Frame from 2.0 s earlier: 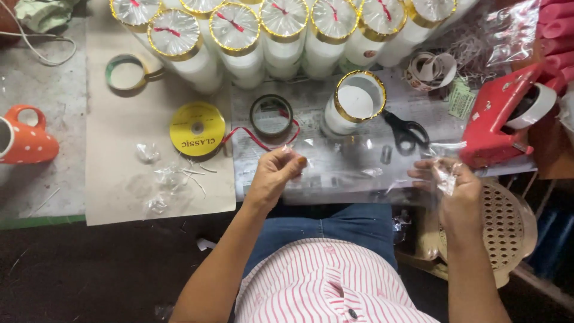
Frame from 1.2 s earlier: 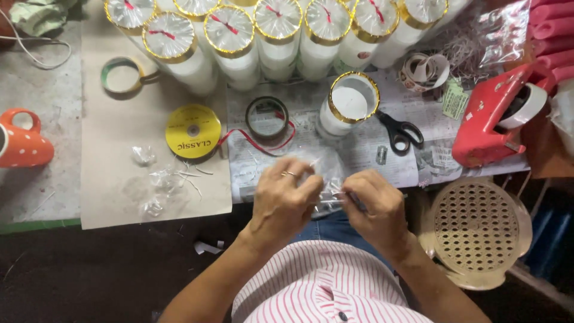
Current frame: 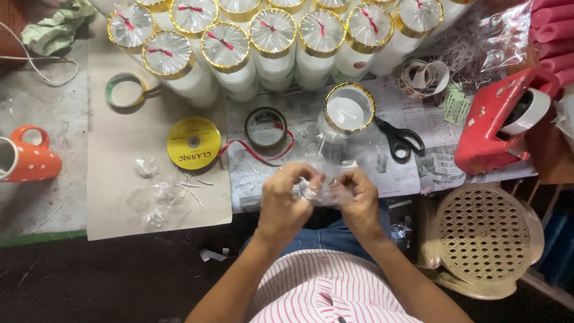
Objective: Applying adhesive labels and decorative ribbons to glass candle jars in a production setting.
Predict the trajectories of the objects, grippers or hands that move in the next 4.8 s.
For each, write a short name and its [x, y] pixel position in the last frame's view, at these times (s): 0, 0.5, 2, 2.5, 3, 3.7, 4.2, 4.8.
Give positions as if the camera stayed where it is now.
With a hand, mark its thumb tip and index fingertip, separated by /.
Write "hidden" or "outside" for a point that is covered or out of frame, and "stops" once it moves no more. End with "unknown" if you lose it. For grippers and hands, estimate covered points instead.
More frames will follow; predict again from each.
white glass candle jar with gold rim: [344, 115] [344, 115] [408, 127] [364, 148] [343, 127] stops
large clear plastic wrapping sheet: [327, 175] [320, 176] [332, 150] [329, 163] [331, 150] [330, 140] [355, 95] [367, 100]
dark tape roll: [265, 128] [265, 128] [265, 128] [265, 128] [265, 128] [265, 128] [255, 126] [244, 123]
red ribbon: [253, 153] [253, 153] [253, 153] [253, 153] [253, 153] [253, 153] [253, 153] [224, 142]
left hand: [320, 176]/[316, 181] [305, 171]/[291, 176] [298, 147]/[315, 139] [328, 157]/[331, 126] [318, 141]/[326, 111] [306, 120]/[305, 106] [314, 80]/[304, 62] [256, 140]/[272, 128]
right hand: [334, 185]/[338, 184] [320, 206]/[321, 203] [437, 135]/[464, 116] [373, 166]/[408, 137] [332, 139]/[352, 96] [357, 111]/[353, 113] [410, 69]/[412, 68] [425, 68]/[425, 68]

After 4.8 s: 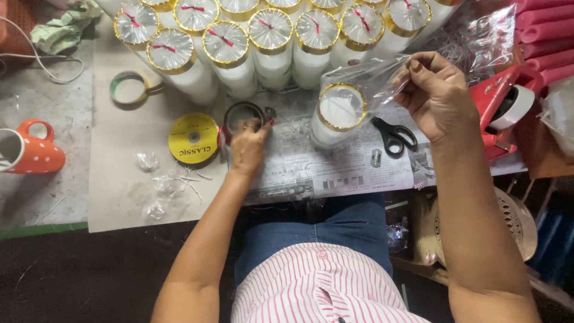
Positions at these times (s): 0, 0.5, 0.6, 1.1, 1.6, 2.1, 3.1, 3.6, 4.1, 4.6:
white glass candle jar with gold rim: [338, 116] [338, 116] [338, 116] [338, 116] [338, 116] [348, 114] [305, 127] [333, 135] [331, 129] [337, 133]
large clear plastic wrapping sheet: [359, 94] [370, 86] [358, 85] [388, 93] [373, 108] [345, 104] [307, 118] [318, 135] [326, 136] [336, 135]
left hand: [255, 137]/[270, 126] [315, 111]/[364, 78] [322, 93]/[349, 92] [380, 111]/[353, 87] [385, 80]/[367, 95] [376, 52]/[343, 81] [294, 68]/[298, 88] [260, 111]/[266, 120] [297, 129]/[281, 96] [312, 148]/[311, 117]
right hand: [411, 63]/[412, 63] [391, 113]/[369, 73] [394, 101]/[382, 88] [496, 28]/[505, 36] [423, 135]/[416, 131] [359, 148]/[363, 125] [356, 133]/[353, 132] [389, 129]/[387, 129] [397, 125]/[391, 125] [357, 141]/[360, 118]

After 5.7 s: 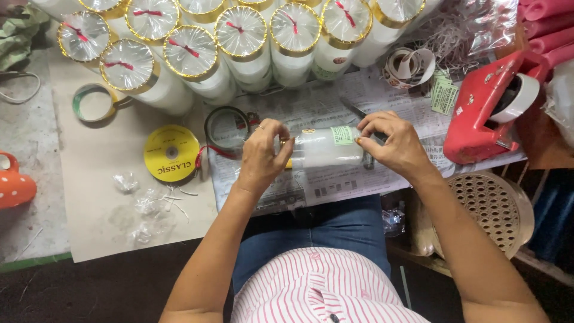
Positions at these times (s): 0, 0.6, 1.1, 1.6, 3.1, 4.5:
white glass candle jar with gold rim: [323, 148] [326, 147] [325, 137] [327, 135] [325, 134] [315, 142]
large clear plastic wrapping sheet: [321, 148] [325, 147] [324, 137] [325, 135] [324, 135] [315, 141]
left hand: [290, 139]/[287, 140] [302, 163]/[304, 138] [286, 158]/[300, 126] [291, 162]/[301, 125] [289, 157]/[298, 124] [295, 165]/[289, 122]
right hand: [359, 141]/[363, 141] [439, 132]/[436, 132] [508, 139]/[507, 140] [496, 166]/[498, 169] [531, 135]/[529, 135] [299, 142]/[301, 132]

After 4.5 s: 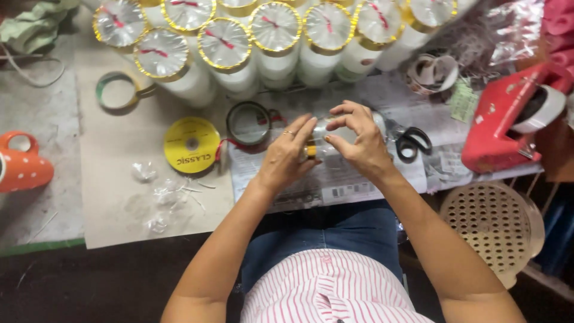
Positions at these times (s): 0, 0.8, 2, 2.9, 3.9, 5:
white glass candle jar with gold rim: [343, 139] [351, 137] [383, 120] [365, 132] [372, 134] [368, 136]
large clear plastic wrapping sheet: [341, 139] [351, 137] [393, 112] [366, 132] [373, 134] [369, 136]
left hand: [316, 163]/[315, 119] [345, 138]/[326, 129] [346, 167]/[354, 106] [375, 119]/[375, 107] [377, 139]/[373, 125] [373, 130]/[373, 124]
right hand: [325, 139]/[329, 129] [343, 172]/[346, 163] [368, 145]/[372, 121] [363, 150]/[367, 141] [530, 140]/[529, 140] [385, 144]/[384, 136]

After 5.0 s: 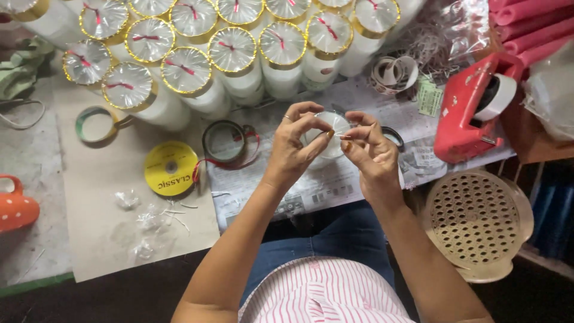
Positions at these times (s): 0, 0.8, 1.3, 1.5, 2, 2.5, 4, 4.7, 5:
large clear plastic wrapping sheet: [326, 139] [322, 140] [323, 144] [323, 144] [323, 144] [318, 144] [340, 130] [328, 131] [329, 129]
left hand: [332, 133]/[330, 127] [317, 137]/[316, 134] [309, 162]/[295, 129] [306, 162]/[291, 131] [278, 159]/[264, 134] [289, 166]/[280, 147] [333, 170]/[316, 110] [296, 117]/[288, 81] [292, 139]/[290, 103]
right hand: [342, 145]/[342, 137] [321, 107]/[325, 114] [509, 126]/[512, 128] [492, 134]/[496, 132] [453, 154]/[452, 156] [335, 139]/[335, 136] [428, 115]/[431, 78] [331, 99]/[309, 103] [386, 116]/[351, 77]

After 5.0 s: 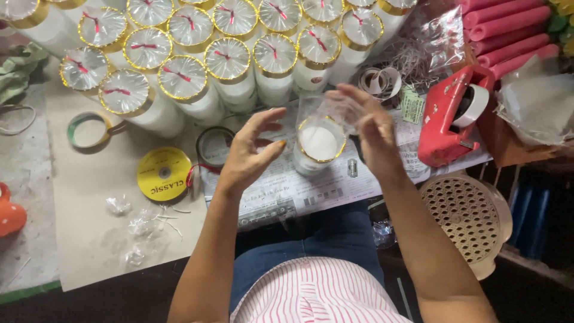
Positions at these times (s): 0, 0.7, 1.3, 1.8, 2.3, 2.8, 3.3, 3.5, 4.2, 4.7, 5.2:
large clear plastic wrapping sheet: [321, 132] [324, 130] [329, 119] stops
small clear plastic piece: hidden hidden [538, 94] [538, 94] [538, 94] [531, 95] [571, 69] [559, 78] [571, 69] [356, 185] [331, 191]
left hand: [285, 143]/[283, 109] [335, 171]/[298, 122] [283, 178]/[260, 140] [274, 177]/[265, 155] [275, 181]/[267, 160] [266, 180]/[258, 161] [272, 178]/[265, 158] [270, 185]/[266, 165] [273, 175]/[269, 158] [348, 183]/[349, 170] [337, 175]/[339, 171]
right hand: [373, 119]/[341, 85] [350, 167]/[347, 151] [554, 101]/[547, 97] [518, 108]/[544, 100] [518, 66]/[538, 48] [510, 73]/[524, 89] outside outside outside [364, 179]/[359, 180] [362, 201]/[342, 192]

